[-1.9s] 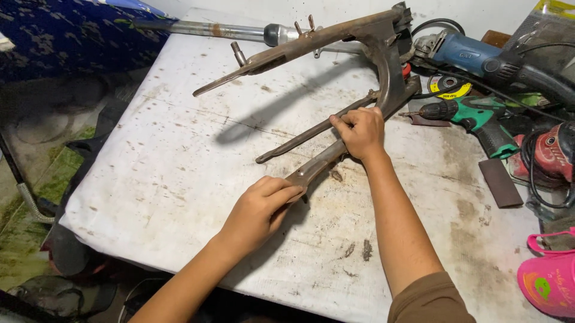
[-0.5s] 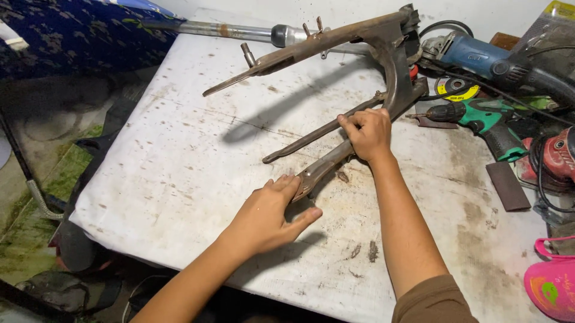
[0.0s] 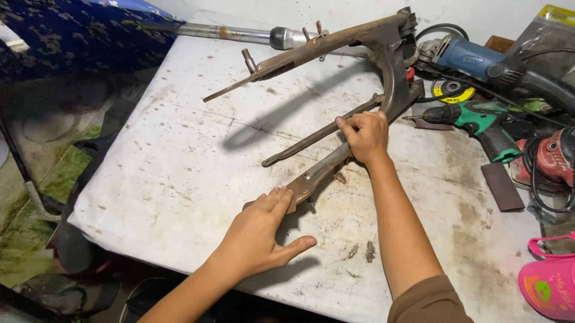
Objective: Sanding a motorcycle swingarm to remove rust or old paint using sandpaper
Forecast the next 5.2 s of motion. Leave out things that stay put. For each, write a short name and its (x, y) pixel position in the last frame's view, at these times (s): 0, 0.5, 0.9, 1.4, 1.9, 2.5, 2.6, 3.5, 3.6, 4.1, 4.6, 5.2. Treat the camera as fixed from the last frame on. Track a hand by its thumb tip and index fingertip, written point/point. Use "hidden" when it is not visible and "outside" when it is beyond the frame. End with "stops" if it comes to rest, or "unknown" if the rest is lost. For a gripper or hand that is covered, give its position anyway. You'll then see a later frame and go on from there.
folded brown sandpaper: (271, 202) (268, 191) (266, 197) (269, 203) (268, 199) (280, 207) (284, 205) (260, 207) (262, 202) (267, 182) (268, 184) (263, 201)
left hand: (314, 241)/(290, 190) (318, 220)/(293, 180) (319, 240)/(292, 188) (308, 246)/(290, 189) (305, 249)/(293, 189) (308, 257)/(303, 195) (312, 254)/(306, 194) (299, 255)/(283, 197) (305, 246)/(286, 195) (313, 216)/(300, 180) (301, 215)/(300, 176) (286, 222)/(289, 191)

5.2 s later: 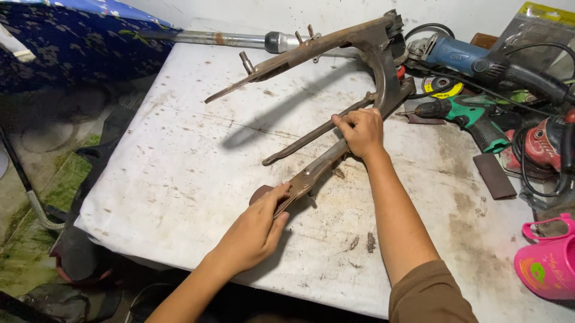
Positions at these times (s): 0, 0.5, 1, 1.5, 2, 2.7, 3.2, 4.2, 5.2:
folded brown sandpaper: (265, 196) (263, 198) (268, 182) (267, 181) (262, 192) (263, 193) (269, 187) (264, 198) (272, 175)
left hand: (287, 215)/(289, 186) (279, 216)/(291, 197) (305, 213)/(297, 182) (311, 221)/(295, 176) (307, 236)/(290, 190) (301, 242)/(289, 190) (311, 230)/(298, 184) (298, 257)/(291, 198) (299, 214)/(295, 181)

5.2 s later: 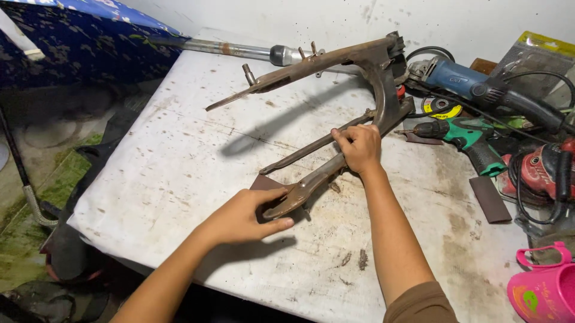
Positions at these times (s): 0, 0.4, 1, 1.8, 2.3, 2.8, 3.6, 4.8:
folded brown sandpaper: (268, 187) (280, 194) (321, 133) (340, 132) (338, 125) (350, 120) (340, 141) (322, 159)
left hand: (292, 228)/(291, 194) (270, 207)/(283, 190) (321, 129)/(316, 126) (312, 202)/(306, 177) (307, 192)/(305, 175) (316, 194)/(314, 181) (266, 151)/(275, 164) (275, 156)/(284, 165)
right hand: (331, 131)/(341, 146) (330, 130)/(338, 143) (342, 125)/(336, 128) (341, 124)/(342, 122) (341, 119)/(341, 117) (354, 114)/(353, 112) (333, 138)/(351, 128) (312, 151)/(313, 141)

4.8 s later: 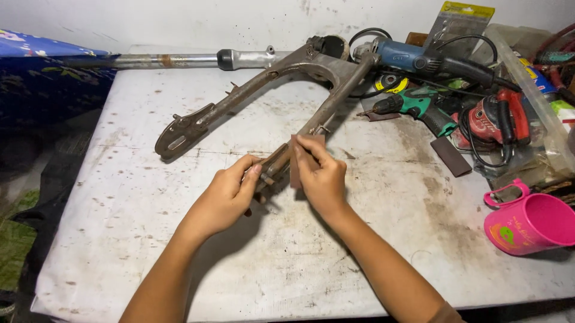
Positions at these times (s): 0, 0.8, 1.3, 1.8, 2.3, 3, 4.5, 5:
folded brown sandpaper: (305, 159) (289, 163) (294, 151) (304, 145) (295, 159) (283, 170) (286, 155) (279, 172)
left hand: (257, 168)/(268, 174) (247, 165)/(261, 169) stops
right hand: (293, 153)/(291, 143) (282, 153)/(285, 149) (291, 134)/(290, 130) (296, 134)/(298, 127) (283, 154)/(284, 145) (276, 160)/(278, 151) (291, 140)/(294, 136) (273, 159)/(275, 155)

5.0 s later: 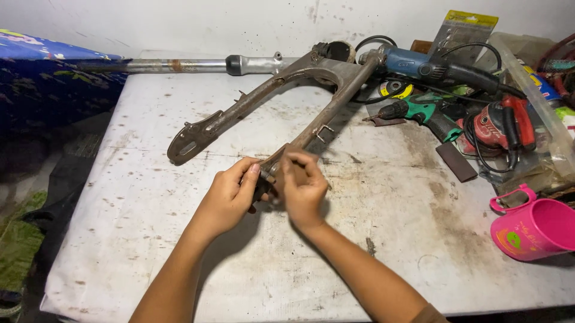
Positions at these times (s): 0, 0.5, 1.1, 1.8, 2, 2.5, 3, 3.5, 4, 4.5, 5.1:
folded brown sandpaper: (289, 173) (293, 167) (289, 166) (301, 154) (304, 149) (300, 156) (294, 164) (292, 165) (297, 160) (307, 150) (300, 156)
right hand: (283, 160)/(285, 156) (284, 157)/(293, 154) (280, 163)/(285, 160) (296, 148)/(304, 143) (302, 139)/(308, 136) (297, 145)/(301, 141) (297, 145)/(302, 141) (286, 158)/(292, 153) (297, 146)/(302, 143) (309, 137)/(313, 135) (302, 148)/(304, 142)

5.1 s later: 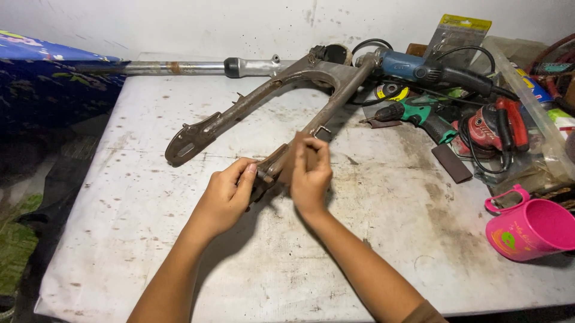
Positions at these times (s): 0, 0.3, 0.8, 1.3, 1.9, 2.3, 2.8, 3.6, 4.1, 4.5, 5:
rusty motorcycle swingarm: (341, 75) (340, 74) (343, 76) (340, 76) (340, 73) (340, 76) (342, 75) (344, 75) (343, 85) (352, 94) (355, 100)
folded brown sandpaper: (297, 157) (297, 156) (304, 150) (304, 150) (290, 157) (282, 166) (285, 165) (289, 165) (335, 154) (327, 174) (325, 186)
left hand: (252, 168)/(264, 174) (249, 167)/(262, 173) (251, 168)/(264, 173) (249, 166)/(262, 173) (250, 167)/(262, 173) (250, 167)/(262, 172) (250, 167)/(262, 173) (250, 169)/(262, 174) (278, 197)/(286, 185) (300, 216)/(305, 193) (300, 222)/(301, 192)
right hand: (299, 149)/(301, 143) (299, 149)/(301, 143) (306, 140)/(308, 137) (302, 140)/(305, 137) (286, 151)/(290, 146) (272, 168)/(276, 161) (273, 166)/(279, 158) (289, 157)/(290, 151) (327, 162)/(338, 123) (337, 181)/(321, 168) (331, 202)/(316, 169)

